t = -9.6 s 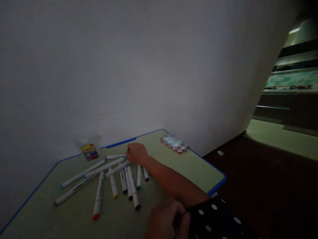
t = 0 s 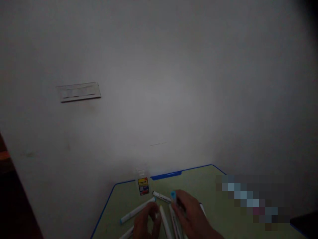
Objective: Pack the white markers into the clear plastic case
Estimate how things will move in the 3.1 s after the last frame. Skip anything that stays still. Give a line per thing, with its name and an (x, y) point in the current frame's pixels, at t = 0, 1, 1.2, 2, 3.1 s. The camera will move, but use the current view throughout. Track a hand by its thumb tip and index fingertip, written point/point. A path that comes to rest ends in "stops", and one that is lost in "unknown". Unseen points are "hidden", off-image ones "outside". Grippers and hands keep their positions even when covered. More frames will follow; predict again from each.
clear plastic case with yellow label: (143, 183) (142, 187) (145, 193) (154, 202) (152, 195)
white marker with light blue cap: (178, 204) hidden hidden (147, 199) (147, 196)
right hand: (173, 204)/(169, 199) (134, 174)/(136, 176) (137, 182)/(139, 183) (148, 182)/(144, 175) outside

